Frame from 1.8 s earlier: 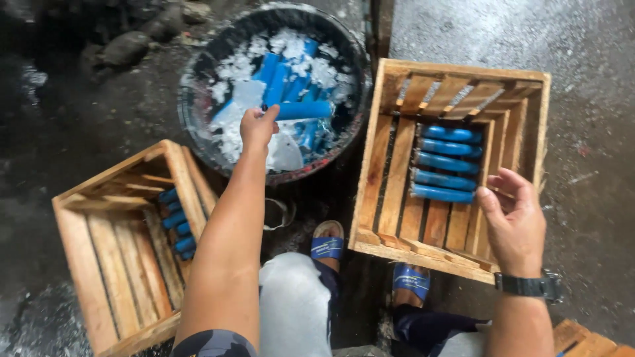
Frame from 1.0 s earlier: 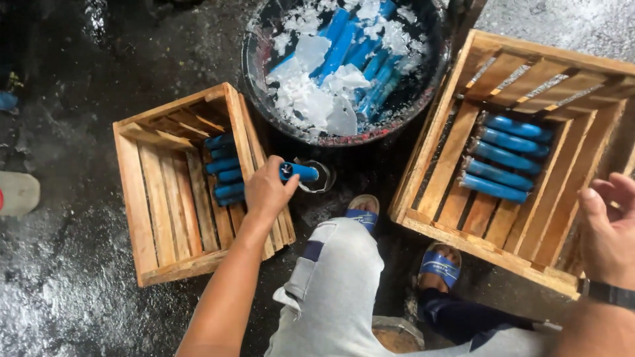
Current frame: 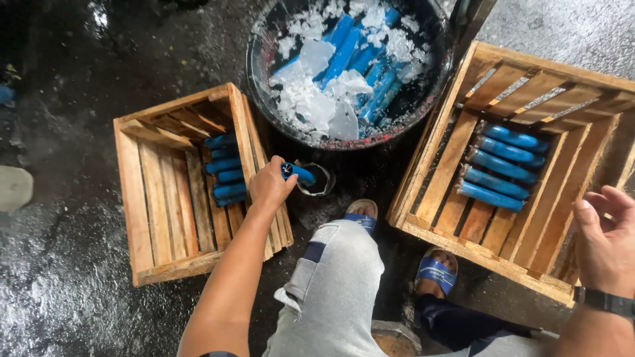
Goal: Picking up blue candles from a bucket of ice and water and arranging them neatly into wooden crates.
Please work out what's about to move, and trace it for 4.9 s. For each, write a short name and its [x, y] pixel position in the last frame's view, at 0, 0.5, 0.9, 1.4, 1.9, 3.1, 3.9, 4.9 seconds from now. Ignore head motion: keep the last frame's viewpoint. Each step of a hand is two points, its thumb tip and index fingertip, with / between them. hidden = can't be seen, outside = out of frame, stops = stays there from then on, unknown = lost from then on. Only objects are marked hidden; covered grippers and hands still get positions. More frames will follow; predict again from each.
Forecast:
blue cylindrical candle mold: [298, 174] [297, 168] [343, 104] [395, 83] [371, 87] [305, 171] [288, 172] [390, 81]
left hand: [296, 175]/[281, 164] [296, 168]/[280, 157] [341, 103]/[321, 88] [398, 83]/[384, 58] [354, 77]/[345, 87] [307, 174]/[295, 166] [278, 170]/[263, 166] [392, 78]/[376, 60]
right hand: [580, 203]/[600, 191] [580, 201]/[604, 188] [573, 191]/[596, 178] [564, 186]/[583, 173] [569, 187]/[588, 173] [541, 196]/[563, 183] [551, 196]/[571, 183] [542, 187]/[560, 173]

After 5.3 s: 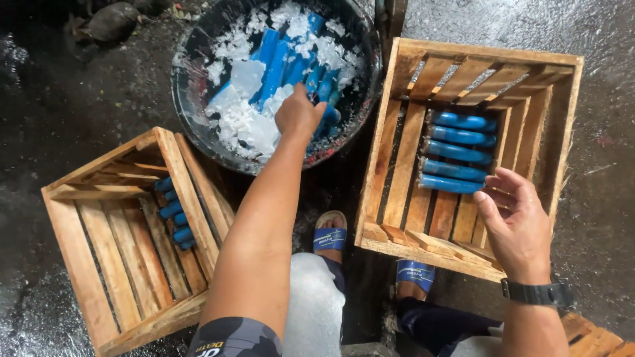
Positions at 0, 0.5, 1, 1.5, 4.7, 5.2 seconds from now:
blue cylindrical candle mold: [321, 106] [292, 113] [407, 177] [498, 184] [450, 198] [450, 198]
blue cylindrical candle mold: [184, 235] [184, 235] [184, 235] [184, 235] [101, 250] [271, 270]
left hand: [324, 102]/[304, 94] [267, 117]/[260, 122] [415, 196]/[401, 165] [458, 208]/[446, 157] [127, 249]/[113, 242] [275, 296]/[266, 263]
right hand: [479, 193]/[497, 171] [484, 201]/[503, 180] [418, 215]/[442, 175] [484, 176]/[497, 181] [398, 229]/[393, 209] [361, 271]/[354, 219]

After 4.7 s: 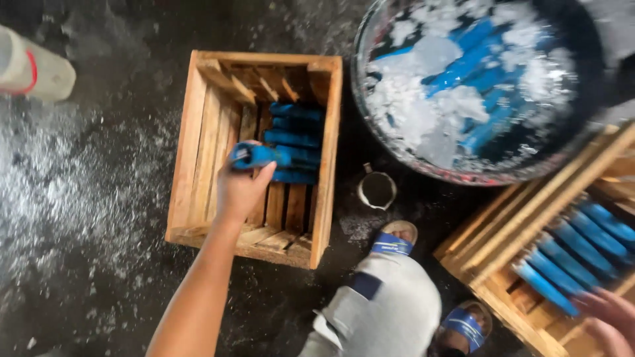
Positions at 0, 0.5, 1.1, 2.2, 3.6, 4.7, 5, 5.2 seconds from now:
blue cylindrical candle mold: [260, 156] [503, 268] [568, 304] [567, 326] [374, 176] [382, 172] stops
left hand: [272, 166]/[260, 150] outside outside outside [381, 179]/[370, 161] [392, 176]/[379, 152] stops
right hand: [577, 316]/[578, 290] outside/[590, 293] outside [597, 354]/[631, 320] [604, 313]/outside [632, 323]/outside stops

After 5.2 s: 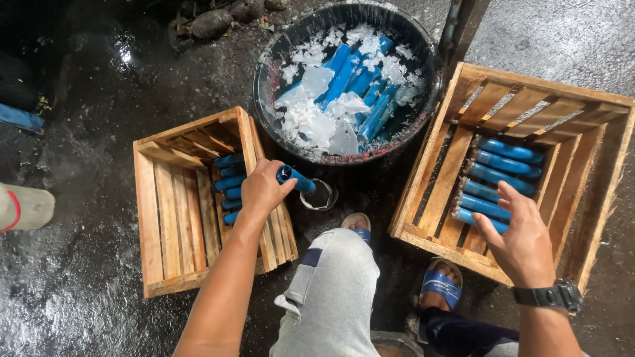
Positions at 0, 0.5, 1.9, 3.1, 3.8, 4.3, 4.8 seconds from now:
blue cylindrical candle mold: [296, 179] [297, 174] [386, 96] [299, 186] [304, 189] [293, 190] [304, 159]
left hand: [295, 179]/[283, 165] [298, 174]/[285, 159] [388, 93]/[373, 72] [303, 187]/[289, 180] [307, 189]/[294, 183] [293, 189]/[281, 180] [305, 158]/[292, 141]
right hand: [477, 215]/[503, 182] [478, 215]/[505, 182] [483, 195]/[506, 167] [469, 207]/[492, 182] [471, 211]/[492, 184] [474, 212]/[495, 185] [476, 211]/[500, 184]

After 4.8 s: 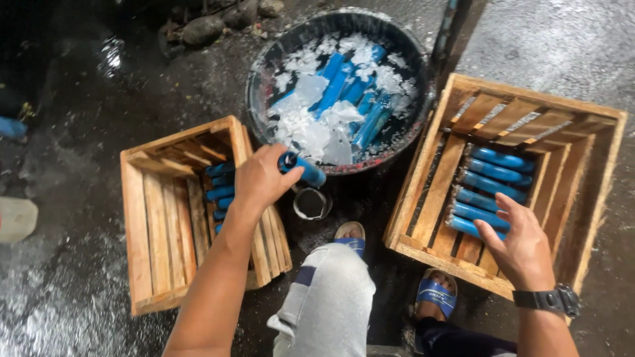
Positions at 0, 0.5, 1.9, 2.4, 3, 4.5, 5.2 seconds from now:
blue cylindrical candle mold: [302, 169] [377, 109] [317, 168] [299, 194] [299, 193] [384, 106] [364, 113]
left hand: [302, 168]/[289, 150] [379, 113]/[367, 94] [313, 163]/[302, 158] [301, 196]/[289, 184] [297, 194]/[285, 185] [389, 105]/[375, 91] [357, 104]/[341, 107]
right hand: [477, 221]/[500, 193] [473, 208]/[493, 181] [481, 216]/[502, 189] [471, 216]/[490, 189] [471, 215]/[491, 189] [484, 207]/[503, 180] [484, 212]/[503, 184]

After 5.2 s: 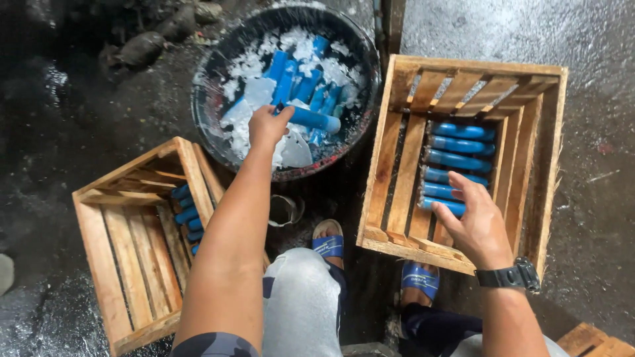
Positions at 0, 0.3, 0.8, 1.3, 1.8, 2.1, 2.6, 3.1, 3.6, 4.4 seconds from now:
blue cylindrical candle mold: [307, 118] [275, 130] [249, 215] [259, 211] [242, 215] [241, 217] [252, 186] [312, 118] [317, 124] [366, 161]
left hand: [296, 111]/[282, 116] [250, 126]/[245, 134] [247, 214]/[236, 206] [263, 211]/[251, 203] [232, 214]/[225, 212] [234, 217]/[225, 210] [244, 191]/[229, 177] [312, 116]/[298, 107] [313, 118]/[296, 119] [361, 158]/[344, 138]
right hand: [435, 206]/[451, 173] [438, 207]/[458, 175] [422, 217]/[440, 185] [416, 216]/[431, 185] [416, 217]/[434, 186] [417, 218]/[435, 187] [410, 223]/[419, 191] [408, 218]/[414, 187] [409, 215]/[416, 185] [386, 206]/[401, 174]

